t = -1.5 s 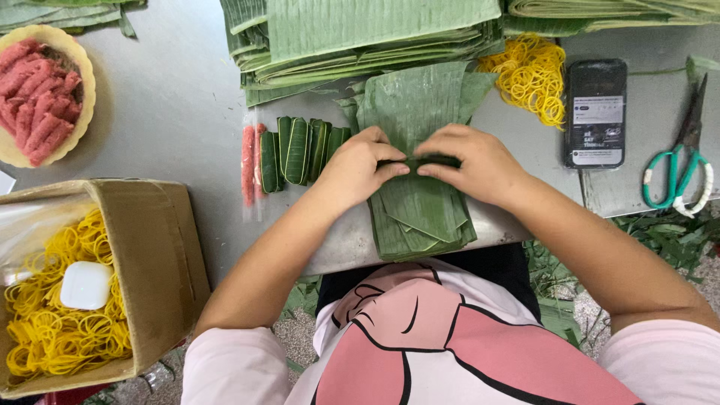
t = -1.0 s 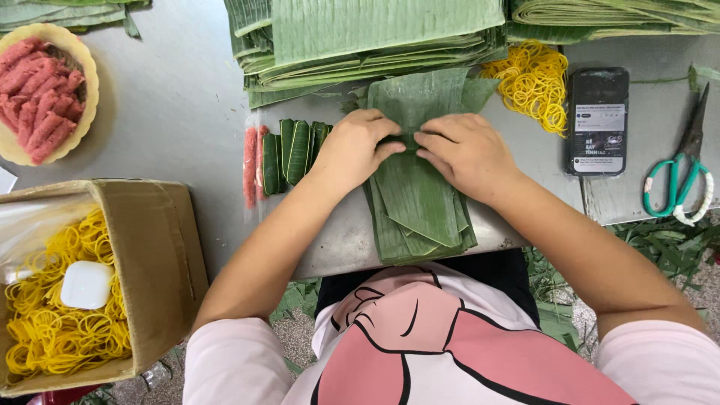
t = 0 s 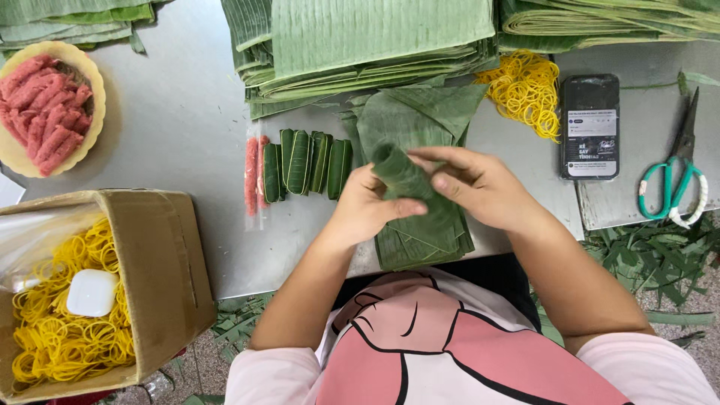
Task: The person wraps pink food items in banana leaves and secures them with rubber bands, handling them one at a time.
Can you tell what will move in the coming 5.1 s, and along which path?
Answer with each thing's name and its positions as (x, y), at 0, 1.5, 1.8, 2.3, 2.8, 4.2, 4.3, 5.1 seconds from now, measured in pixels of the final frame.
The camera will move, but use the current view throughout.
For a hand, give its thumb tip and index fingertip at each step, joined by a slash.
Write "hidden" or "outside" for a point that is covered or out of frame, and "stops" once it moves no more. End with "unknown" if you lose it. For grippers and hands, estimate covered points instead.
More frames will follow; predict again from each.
rolled banana leaf parcel: (405, 178) (450, 216) (431, 201) (441, 241) (452, 238) (405, 198) (402, 222) (378, 163)
yellow rubber band: hidden hidden hidden hidden hidden (447, 200) (459, 195) (403, 220)
left hand: (425, 210)/(426, 176) (442, 277)/(432, 157) (441, 251)/(429, 172) (416, 231)/(463, 249) (443, 263)/(465, 197) (378, 230)/(424, 171) (382, 260)/(417, 176) (392, 196)/(366, 137)
right hand: (431, 180)/(412, 148) (461, 262)/(454, 187) (444, 255)/(429, 199) (436, 245)/(437, 221) (467, 209)/(451, 201) (461, 185)/(454, 183) (464, 186)/(457, 185) (410, 228)/(410, 219)

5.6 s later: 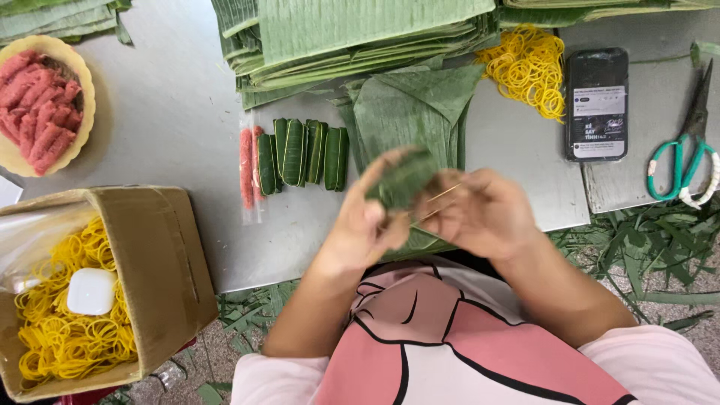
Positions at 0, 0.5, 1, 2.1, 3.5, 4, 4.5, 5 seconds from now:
rolled banana leaf parcel: (402, 180) (429, 198) (422, 207) (445, 255) (351, 181) (309, 176) stops
yellow rubber band: (439, 199) (438, 190) (412, 205) (448, 250) hidden hidden hidden hidden
large banana leaf sheet: (376, 21) (376, 21) (376, 21) (376, 21) (376, 21) (357, 23) (352, 24) outside
left hand: (370, 212)/(415, 154) (434, 241)/(407, 151) (415, 242)/(434, 170) (437, 308)/(454, 204) (357, 198)/(342, 175) (312, 179)/(302, 159) (249, 100)/(272, 87) (260, 93)/(312, 88)
right hand: (467, 177)/(462, 198) (477, 229)/(460, 217) (429, 258)/(436, 248) (470, 227)/(436, 210) (427, 184)/(417, 147) (400, 35)/(396, 16) (424, 32)/(422, 9) (466, 10)/(459, 9)

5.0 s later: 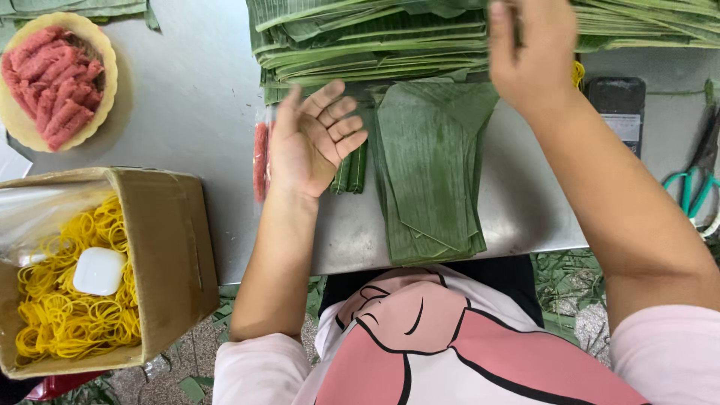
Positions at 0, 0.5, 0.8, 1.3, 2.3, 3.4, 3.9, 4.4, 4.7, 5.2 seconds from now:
large banana leaf sheet: (433, 4) (405, 69) (460, 27) (414, 25) (404, 44) stops
torn banana leaf strip: hidden hidden (276, 88) (178, 141) (443, 235) (418, 165) (427, 163) stops
plastic-wrapped pink meat stick: (284, 150) (284, 150) (284, 150) (284, 150) (284, 150) (442, 205) (422, 195) (427, 198) (431, 191) (431, 193)
left hand: (292, 83)/(342, 84) (348, 72)/(368, 65) (228, 85)/(223, 87) (264, 166)/(247, 132) (438, 240)/(432, 233) (442, 209)/(439, 199) (411, 201)/(418, 191) (392, 192)/(386, 208) (408, 197)/(398, 205) (424, 212)/(424, 192)
right hand: (502, 21)/(495, 19) (489, 99)/(477, 74) (552, 40)/(533, 18) (443, 81)/(452, 21) (463, 205)/(466, 195) (528, 110)/(531, 91) (470, 218)/(460, 202) (466, 191)/(466, 203) (452, 200)/(459, 198) (450, 210)/(444, 192)

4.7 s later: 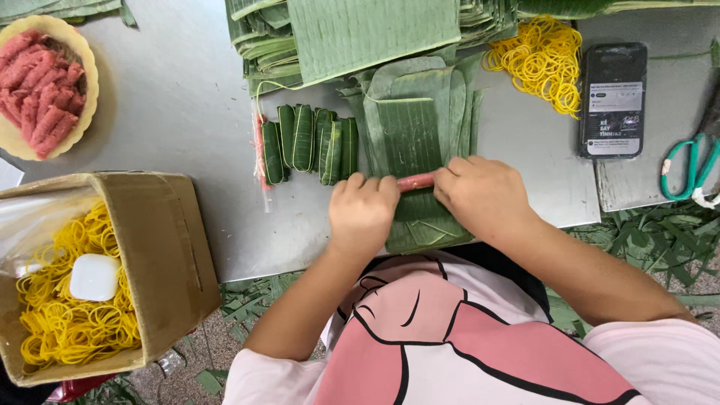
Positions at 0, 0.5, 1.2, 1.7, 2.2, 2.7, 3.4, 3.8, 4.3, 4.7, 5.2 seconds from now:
torn banana leaf strip: (409, 152) (410, 152) (410, 147) (409, 132) (411, 169) (424, 166) hidden hidden hidden hidden hidden
banana leaf wrapper: (409, 85) (409, 85) (409, 85) (409, 85) (409, 85) (416, 122) (409, 121) (409, 126) (411, 134) (424, 187) (448, 181)
left hand: (394, 190)/(384, 199) (410, 204)/(409, 184) (408, 182)/(405, 170) (417, 174)/(410, 158) (416, 196)/(418, 182) (415, 186)/(412, 166) (406, 143)/(398, 129) (400, 145)/(396, 125) (417, 149)/(405, 115) (418, 190)/(427, 168) (450, 231)/(434, 147)
right hand: (439, 190)/(446, 187) (437, 200)/(429, 182) (435, 193)/(424, 176) (437, 163)/(421, 141) (452, 196)/(440, 177) (430, 191)/(425, 169) (425, 146)/(417, 129) (430, 149)/(416, 124) (436, 143)/(430, 114) (443, 222)/(434, 167) (454, 222)/(447, 167)

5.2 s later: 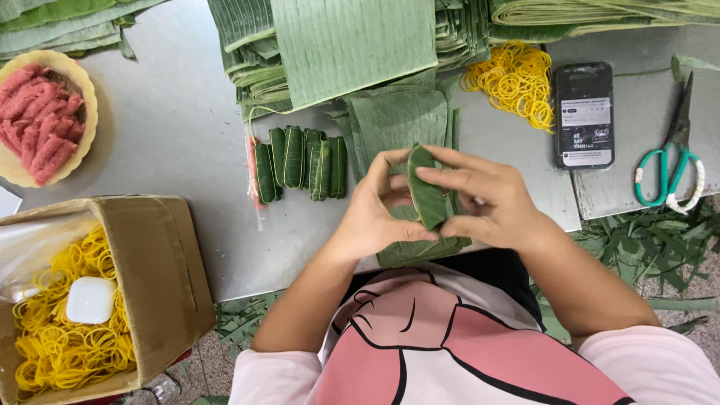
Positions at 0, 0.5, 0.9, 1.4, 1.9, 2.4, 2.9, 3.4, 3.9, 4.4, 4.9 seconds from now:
banana leaf wrapper: (428, 188) (438, 218) (448, 218) (472, 222) (478, 236) (455, 222) (440, 214) (441, 212) (396, 200) (421, 238) (416, 230)
yellow rubber band: hidden hidden hidden hidden hidden hidden (497, 127) (438, 206) (411, 227) (450, 201) (436, 231)
left hand: (434, 236)/(416, 155) (412, 211)/(450, 193) (428, 228)/(434, 186) (446, 256)/(464, 197) (454, 276)/(458, 184) (450, 262)/(432, 177) (442, 261)/(428, 170) (439, 251)/(416, 164) (386, 215)/(390, 159) (444, 261)/(401, 195) (431, 278)/(416, 182)
right hand: (438, 227)/(429, 174) (435, 216)/(428, 200) (442, 216)/(438, 184) (476, 203)/(459, 192) (464, 204)/(456, 200) (549, 101)/(552, 93) (516, 135)/(515, 126) (468, 207)/(455, 208) (431, 265)/(432, 244) (445, 221)/(419, 182) (442, 207)/(416, 186)

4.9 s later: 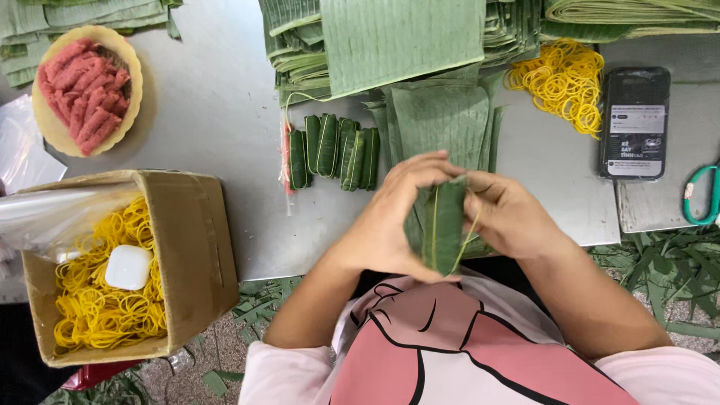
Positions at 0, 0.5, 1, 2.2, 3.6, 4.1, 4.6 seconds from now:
large banana leaf sheet: (404, 39) (400, 41) (386, 93) (402, 9) stops
plastic-wrapped pink meat stick: (287, 160) (287, 160) (287, 160) (287, 160) (285, 150) (408, 194) (440, 199)
banana leaf wrapper: (443, 227) (296, 168) (301, 164) stops
yellow rubber band: (461, 231) (297, 168) hidden (302, 166) stops
torn banana leaf strip: hidden hidden hidden (409, 237) (436, 170) (437, 163) (437, 163)
left hand: (454, 277)/(446, 178) (319, 204)/(285, 141) (324, 126)/(360, 114) (382, 183)/(411, 180) (280, 163)/(269, 155) (404, 199)/(410, 185) (417, 199)/(408, 199)
right hand: (469, 207)/(442, 185) (420, 75)/(410, 87) (462, 140)/(454, 147) (431, 197)/(406, 177) (437, 231)/(424, 206) (450, 211)/(436, 208) (460, 202)/(476, 203)

